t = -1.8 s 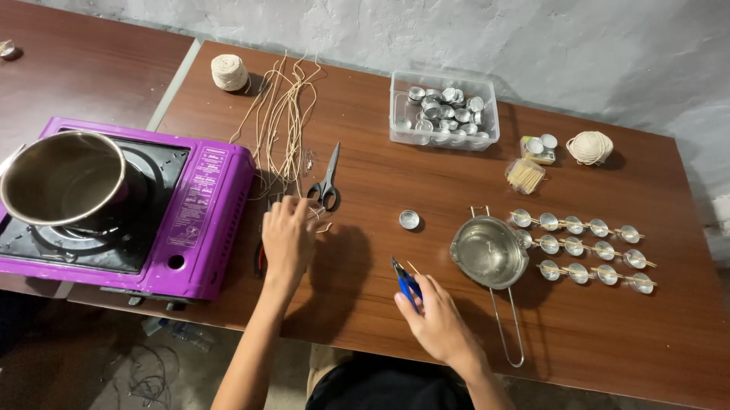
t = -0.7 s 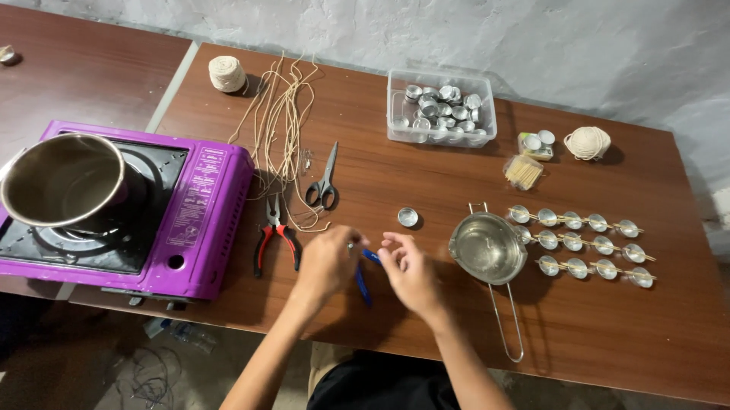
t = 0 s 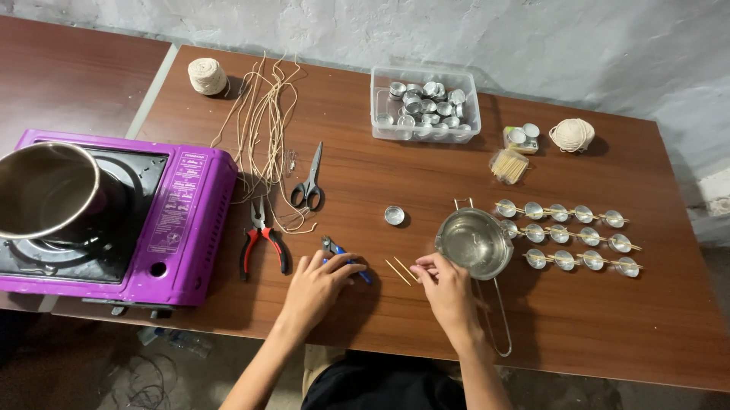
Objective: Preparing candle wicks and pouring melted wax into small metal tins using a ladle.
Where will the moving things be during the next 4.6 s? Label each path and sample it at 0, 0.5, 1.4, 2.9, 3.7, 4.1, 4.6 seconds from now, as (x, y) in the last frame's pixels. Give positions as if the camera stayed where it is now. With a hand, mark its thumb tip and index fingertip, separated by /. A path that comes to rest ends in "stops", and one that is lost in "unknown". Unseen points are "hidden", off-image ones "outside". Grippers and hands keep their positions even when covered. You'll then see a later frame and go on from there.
blue-handled wire cutters: (341, 259) (314, 243) (306, 246) stops
short candle wick: hidden hidden (388, 248) hidden (424, 200) (425, 210) (431, 204)
pair of wooden toothpicks: (401, 271) (401, 271) (401, 271) (403, 247) (418, 205) (426, 212) (425, 214)
left hand: (354, 280)/(362, 270) (353, 271)/(353, 252) (372, 243)/(381, 241) (382, 225)/(390, 218) (419, 204)/(419, 204) (418, 208)/(425, 199) (423, 212)/(426, 204)
right hand: (412, 268)/(417, 264) (405, 271)/(411, 270) (471, 287)/(489, 297) (398, 256)/(398, 256) (418, 215)/(417, 210) (428, 221)/(427, 215) (426, 222)/(425, 216)

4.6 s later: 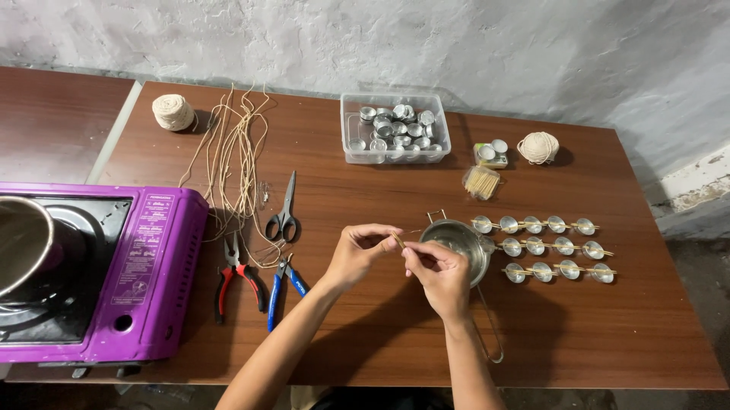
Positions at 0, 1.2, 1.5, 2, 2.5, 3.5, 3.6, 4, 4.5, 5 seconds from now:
pair of wooden toothpicks: (403, 244) (403, 239) (402, 244) (404, 244) (406, 245) (410, 246) (409, 247) (409, 259) (413, 265) (421, 240)
left hand: (401, 241)/(403, 232) (402, 236)/(405, 234) (400, 240)/(405, 235) (399, 242)/(405, 237) (406, 253)/(408, 244) (403, 252)/(407, 247) (402, 252)/(407, 248) (400, 254)/(402, 255) (383, 252)/(387, 251) (400, 251)/(393, 238)
right hand: (405, 252)/(403, 246) (406, 248)/(401, 239) (406, 251)/(400, 245) (411, 255)/(398, 248) (409, 249)/(408, 247) (415, 246)/(410, 245) (415, 247)/(409, 246) (409, 260)/(404, 264) (403, 269)/(405, 269) (425, 239)/(421, 238)

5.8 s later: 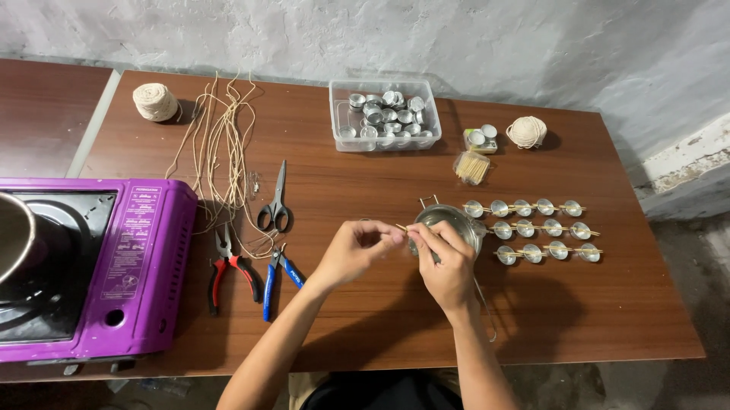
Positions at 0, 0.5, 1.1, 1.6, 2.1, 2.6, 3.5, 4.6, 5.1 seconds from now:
short candle wick: hidden hidden hidden (393, 237) hidden hidden (370, 216) (352, 233) (362, 239)
pair of wooden toothpicks: (405, 230) (408, 244) (402, 240) (397, 238) (386, 245) (370, 284) (389, 283) (386, 272) (381, 260)
small round metal tin: (364, 228) (364, 228) (364, 228) (364, 228) (364, 228) (364, 228) (362, 218) (340, 218) (341, 217)
left hand: (405, 240)/(406, 236) (398, 237)/(401, 235) (398, 259)/(391, 250) (394, 246)/(391, 245) (379, 253)/(381, 246) (368, 283)/(363, 278) (363, 227)/(376, 214) (345, 237)/(341, 207) (361, 241)/(354, 235)
right hand: (411, 228)/(406, 224) (414, 242)/(407, 243) (401, 260)/(399, 263) (402, 237)/(395, 238) (385, 247)/(380, 247) (372, 285)/(368, 285) (392, 283)/(390, 287) (389, 270)/(384, 271) (386, 265)/(380, 264)

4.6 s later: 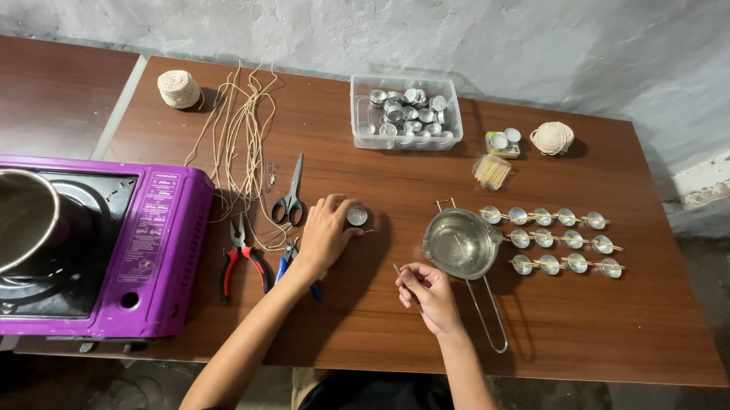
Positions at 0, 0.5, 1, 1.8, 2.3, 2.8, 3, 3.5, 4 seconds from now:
short candle wick: (367, 231) (377, 238) (389, 246) (381, 236) (376, 229) hidden hidden hidden hidden
pair of wooden toothpicks: (399, 272) (395, 260) (391, 247) (391, 232) (387, 224) (396, 230) (396, 228) (404, 240) (396, 234)
left hand: (360, 234)/(357, 204) (376, 240)/(369, 232) (393, 253)/(394, 243) (384, 231)/(381, 225) (381, 228)/(379, 223) (391, 234)/(391, 228) (388, 233)/(388, 228) (396, 238)/(395, 230) (389, 232)/(388, 226)
right hand: (402, 271)/(397, 271) (400, 266)/(393, 264) (392, 249)/(392, 246) (387, 253)/(389, 249) (377, 231)/(378, 229) (389, 237)/(392, 227) (392, 234)/(392, 221) (390, 239)/(392, 235) (399, 240)/(397, 239)

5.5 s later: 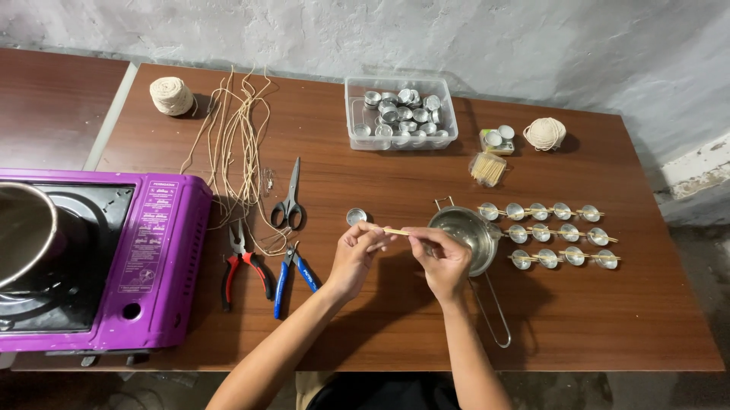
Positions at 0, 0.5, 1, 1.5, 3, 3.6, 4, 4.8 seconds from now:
short candle wick: (382, 233) (384, 235) (385, 236) (387, 238) hidden (357, 221) stops
pair of wooden toothpicks: (396, 231) (400, 234) (399, 232) (402, 231) (367, 226) (356, 218) stops
left hand: (382, 230)/(380, 228) (388, 238)/(383, 241) (393, 238)/(388, 245) (386, 240)/(386, 242) (367, 225)/(367, 226) (345, 218)/(345, 222) (346, 219)/(342, 219) (348, 227)/(344, 230)
right hand: (405, 236)/(408, 233) (409, 232)/(411, 233) (410, 227)/(407, 230) (393, 234)/(391, 234) (376, 227)/(375, 224) (367, 218)/(364, 216) stops

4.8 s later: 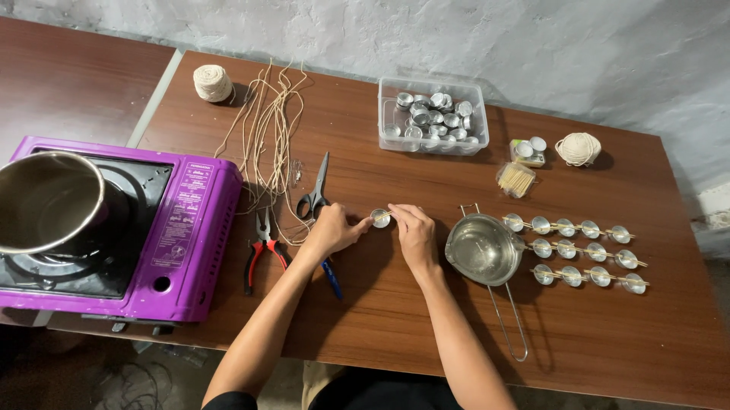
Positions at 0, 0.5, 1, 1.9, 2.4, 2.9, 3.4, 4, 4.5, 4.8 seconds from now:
short candle wick: (381, 218) (380, 222) (376, 218) (366, 206) stops
pair of wooden toothpicks: (382, 214) (381, 221) (378, 217) (365, 203) stops
small round metal tin: (380, 218) (379, 220) (374, 217) (367, 206) stops
left hand: (372, 221)/(366, 225) (366, 234)/(372, 201) (368, 230)/(369, 200) (360, 215)/(359, 191) (361, 216)/(362, 198) stops
right hand: (393, 213)/(387, 207) (397, 220)/(400, 214) (388, 218)/(395, 202) (361, 229)/(378, 192) (362, 226)/(378, 184) (361, 226)/(380, 182) (360, 229)/(383, 182) (359, 228)/(382, 182) (360, 231)/(390, 185) (366, 283)/(391, 230)

